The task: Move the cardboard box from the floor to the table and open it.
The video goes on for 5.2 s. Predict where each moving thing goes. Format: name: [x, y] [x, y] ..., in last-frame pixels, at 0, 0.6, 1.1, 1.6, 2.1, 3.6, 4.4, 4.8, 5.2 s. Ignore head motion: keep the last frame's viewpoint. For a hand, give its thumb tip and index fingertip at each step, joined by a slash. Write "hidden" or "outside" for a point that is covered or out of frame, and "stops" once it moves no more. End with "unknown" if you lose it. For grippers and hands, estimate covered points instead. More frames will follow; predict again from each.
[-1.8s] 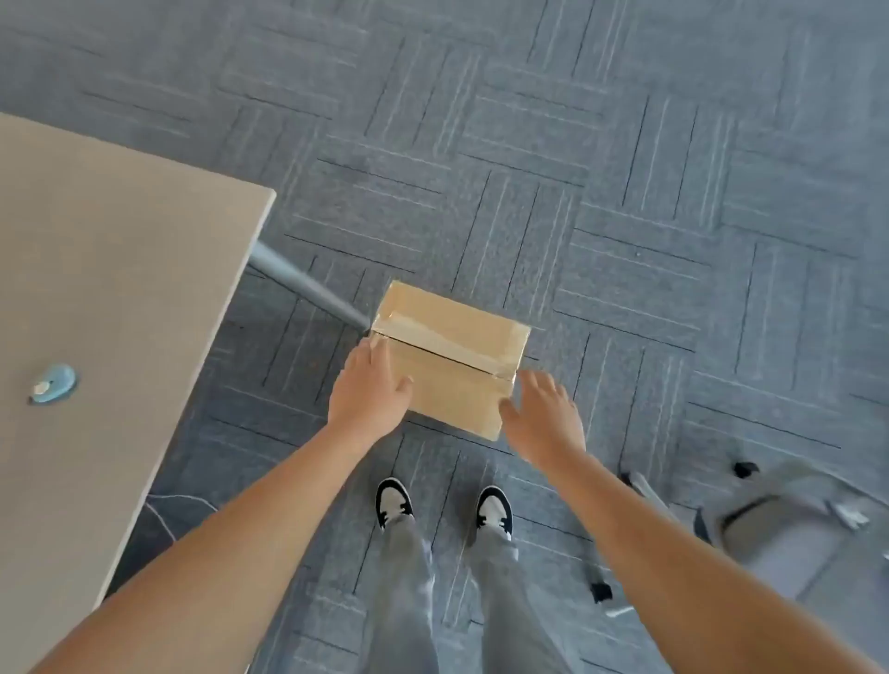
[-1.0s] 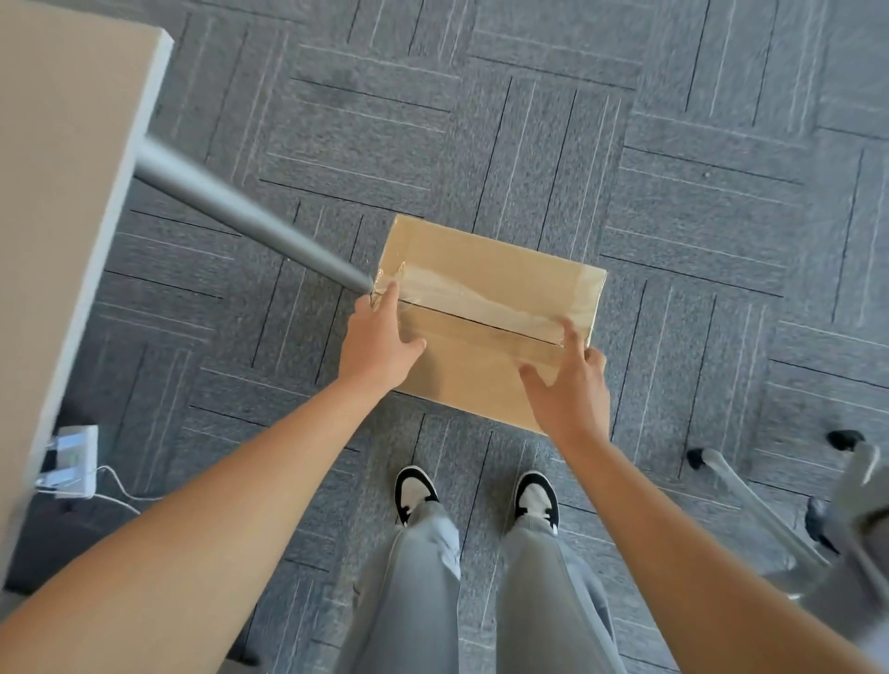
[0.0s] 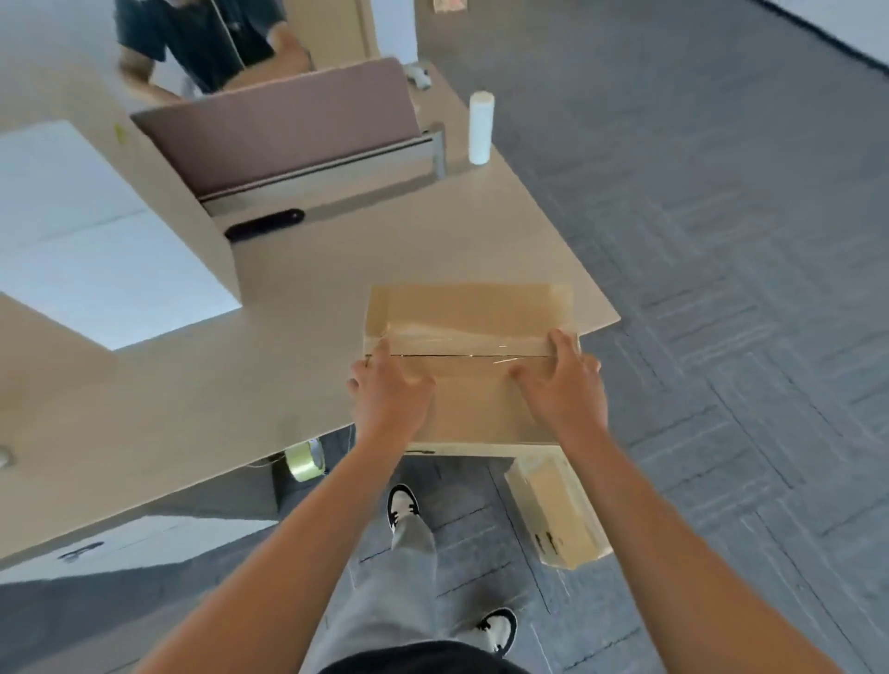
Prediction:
brown cardboard box: [469, 367] [335, 312] [404, 259] [389, 240] [387, 236] [396, 258] [397, 240] [394, 236] [381, 230]
left hand: [424, 380]/[381, 338] [312, 336]/[271, 314] [389, 284]/[344, 268] [366, 272]/[314, 255] [369, 279]/[335, 264] [382, 285]/[369, 289] [391, 239]/[375, 253] [370, 219]/[354, 225] [327, 238]/[290, 249]
right hand: [511, 361]/[551, 331] [369, 305]/[395, 276] [438, 258]/[458, 228] [418, 243]/[429, 219] [396, 256]/[399, 239] [413, 250]/[409, 235] [393, 195]/[393, 187] [391, 202]/[396, 188] [387, 238]/[387, 210]

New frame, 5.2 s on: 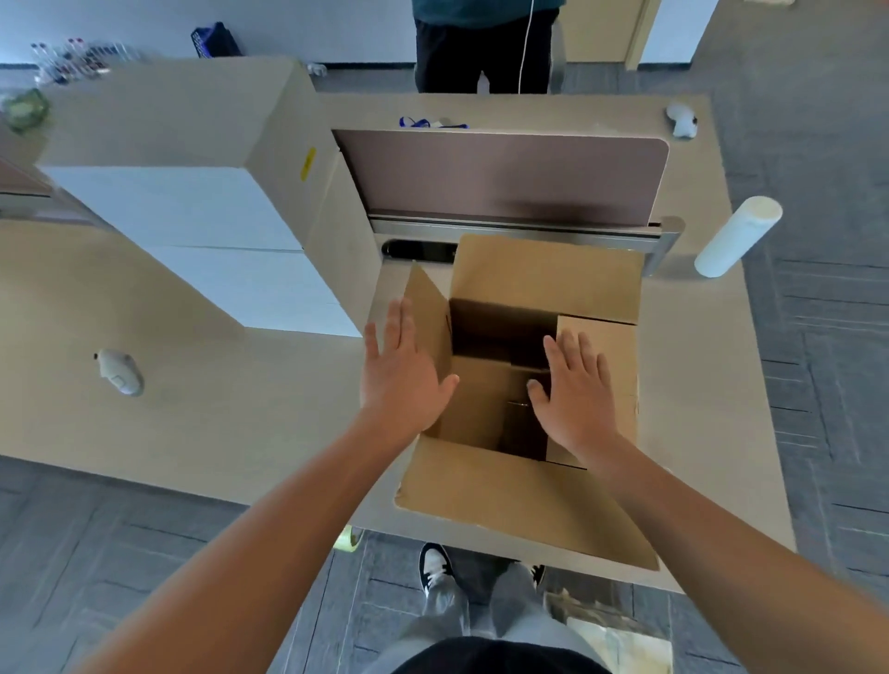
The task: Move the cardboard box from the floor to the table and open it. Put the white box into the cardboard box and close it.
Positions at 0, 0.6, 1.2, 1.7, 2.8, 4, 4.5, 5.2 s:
brown cardboard box: [525, 389] [510, 393] [532, 398] [527, 389] [536, 410] stops
white box with yellow sticker: [192, 160] [192, 160] [192, 160] [192, 160] [192, 160] [189, 146] [167, 175] [306, 249]
left hand: [457, 368]/[415, 349] [481, 425]/[425, 376] [482, 424]/[429, 377] [477, 418]/[427, 375] [241, 200]/[193, 172] [146, 116]/[103, 104] [122, 167]/[58, 146] [276, 253]/[196, 210]
right hand: [532, 375]/[549, 335] [518, 431]/[534, 415] [648, 440]/[684, 401] [591, 431]/[649, 400] [354, 216]/[365, 164] [204, 115]/[250, 85] [167, 150]/[231, 92] [318, 228]/[410, 164]

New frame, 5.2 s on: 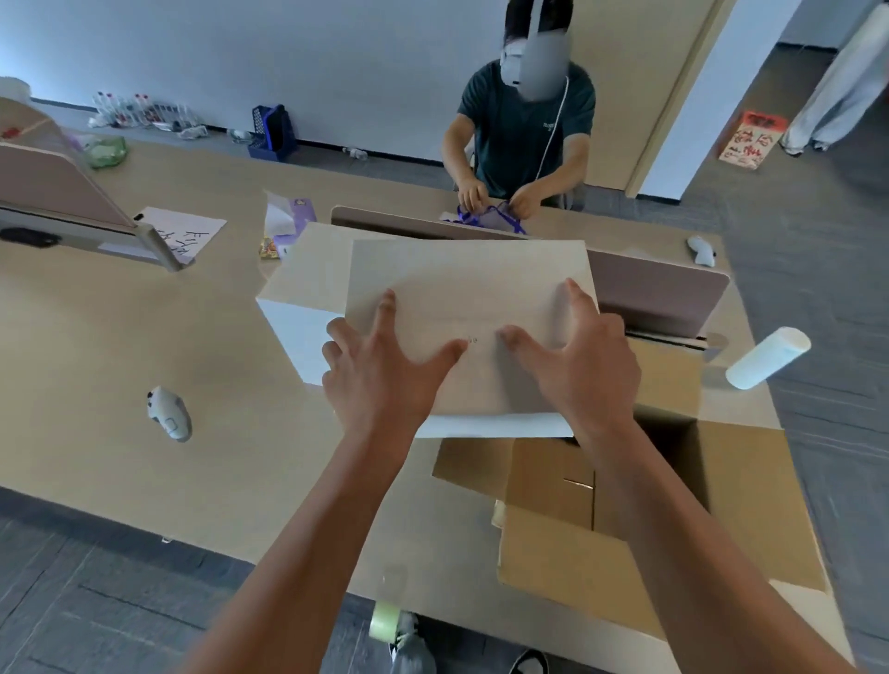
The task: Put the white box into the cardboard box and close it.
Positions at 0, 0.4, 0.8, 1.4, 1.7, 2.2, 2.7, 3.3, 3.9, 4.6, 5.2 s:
brown cardboard box: [618, 493] [618, 493] [618, 493] [618, 493] [618, 493] [618, 493] [618, 493] [618, 493] [618, 493] [606, 473] [590, 469]
white box with yellow sticker: [472, 333] [619, 403] [618, 437] [624, 449] [615, 455] [604, 462] [608, 465] [599, 456] stops
left hand: [462, 337]/[386, 290] [642, 404]/[569, 346] [635, 434]/[571, 383] [631, 452]/[571, 397] [617, 460]/[560, 408] [608, 475]/[552, 423] [603, 488]/[571, 443] [604, 499]/[564, 450] [624, 512]/[601, 460] [684, 534]/[670, 488] [516, 458]/[492, 425]
right hand: [504, 321]/[575, 278] [698, 399]/[756, 374] [683, 433]/[730, 411] [681, 447]/[722, 427] [664, 455]/[706, 439] [649, 469]/[688, 454] [654, 510]/[676, 487] [650, 520]/[678, 486] [682, 528]/[706, 492] [771, 514]/[818, 479] [595, 502]/[630, 470]

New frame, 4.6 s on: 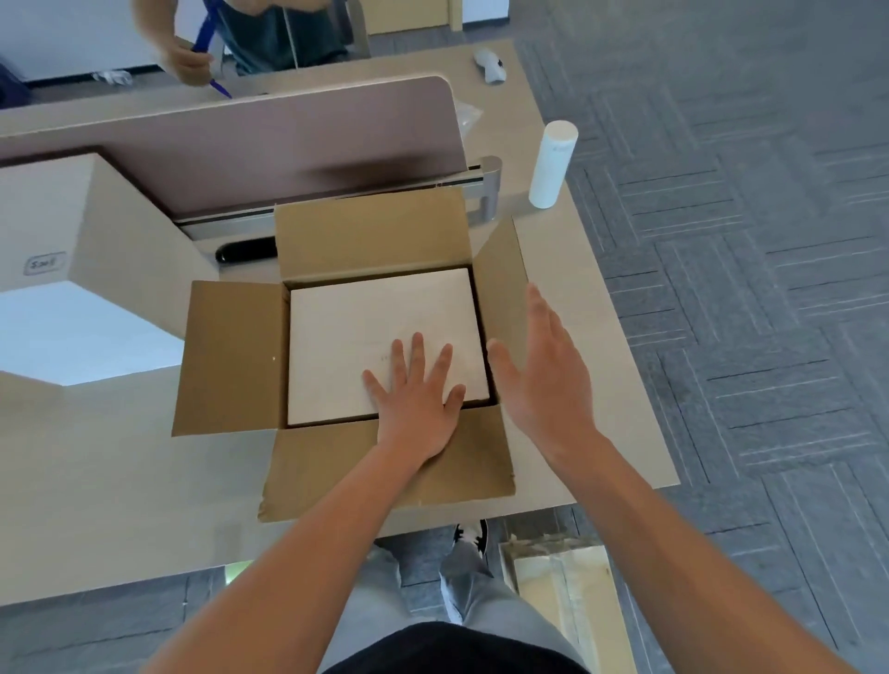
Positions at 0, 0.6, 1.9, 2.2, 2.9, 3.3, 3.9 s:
brown cardboard box: [382, 354] [375, 354] [384, 352] [381, 334] [391, 332] [393, 338] [395, 345]
left hand: [459, 384]/[445, 344] [255, 382]/[226, 356] [415, 390]/[417, 360] [400, 370]/[404, 366] [383, 377]/[364, 348] [401, 387]/[366, 352] [402, 390]/[365, 350]
right hand: [497, 337]/[536, 282] [366, 390]/[402, 341] [461, 451]/[493, 409] [467, 416]/[495, 370] [448, 394]/[456, 357] [457, 305]/[470, 269] [434, 263]/[488, 204]

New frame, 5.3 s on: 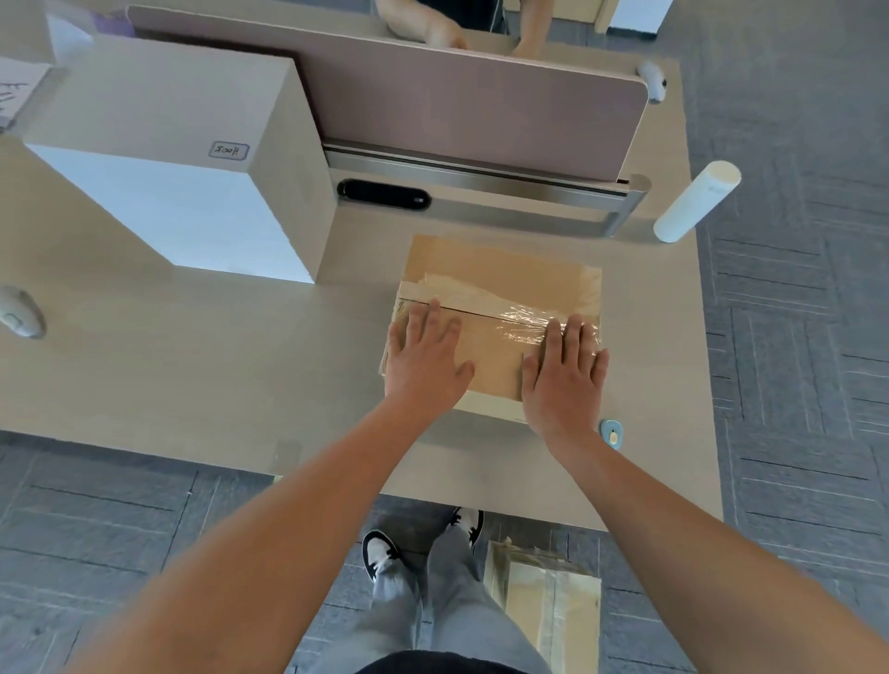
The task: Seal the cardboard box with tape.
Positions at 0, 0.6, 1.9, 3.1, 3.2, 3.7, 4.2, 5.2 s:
roll of clear yellowish tape: [293, 490] [293, 490] [264, 527] [363, 493] [394, 478] [508, 400] [572, 358] [540, 302]
left hand: [471, 358]/[454, 312] [290, 501]/[261, 476] [274, 497]/[274, 480] [395, 482]/[407, 451] [423, 472]/[435, 442] [528, 416]/[531, 362] [576, 385]/[574, 337] [552, 318]/[552, 287]
right hand: [535, 353]/[560, 323] [357, 489]/[350, 434] [311, 503]/[316, 428] [444, 427]/[444, 411] [476, 424]/[478, 407] [581, 394]/[586, 389] [641, 369]/[641, 362] [628, 333]/[642, 331]

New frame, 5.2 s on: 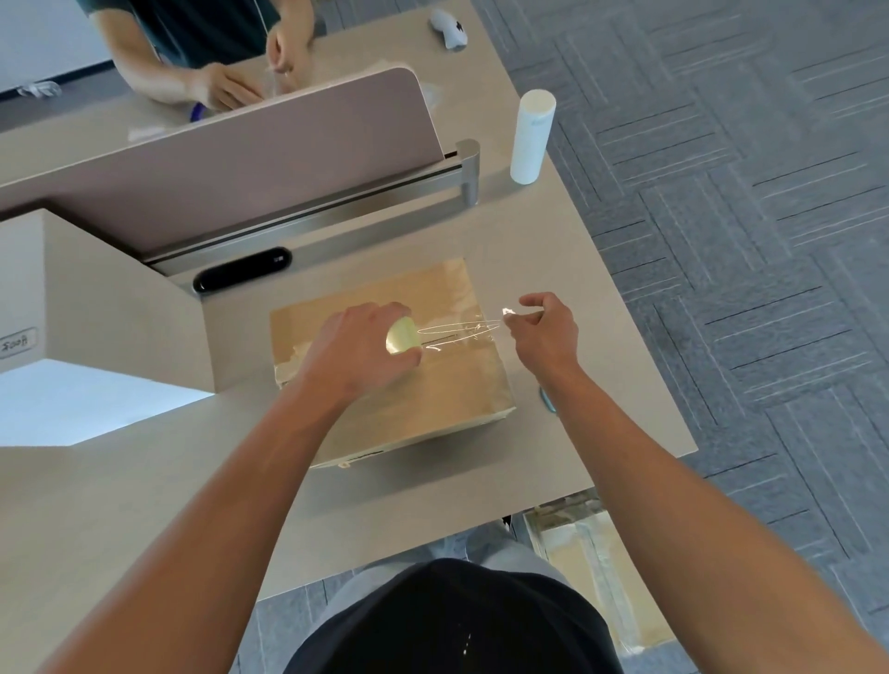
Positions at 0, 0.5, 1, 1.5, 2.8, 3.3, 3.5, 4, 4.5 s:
small light-blue box cutter: [547, 400] hidden hidden hidden [545, 335] [504, 285] [498, 280] [512, 297] [508, 297]
left hand: [418, 347]/[409, 312] [421, 343]/[413, 313] [422, 344]/[413, 314] [423, 344]/[412, 312] [431, 340]/[410, 316] [431, 340]/[413, 318] [420, 336]/[411, 316] [387, 325]/[378, 322] [401, 329]/[384, 335]
right hand: [509, 311]/[523, 301] [501, 322]/[512, 312] [513, 330]/[511, 348] [477, 320]/[474, 352] [534, 335]/[545, 345] [519, 304]/[494, 309] [472, 312]/[483, 294] [464, 320]/[500, 295] [448, 325]/[500, 291]

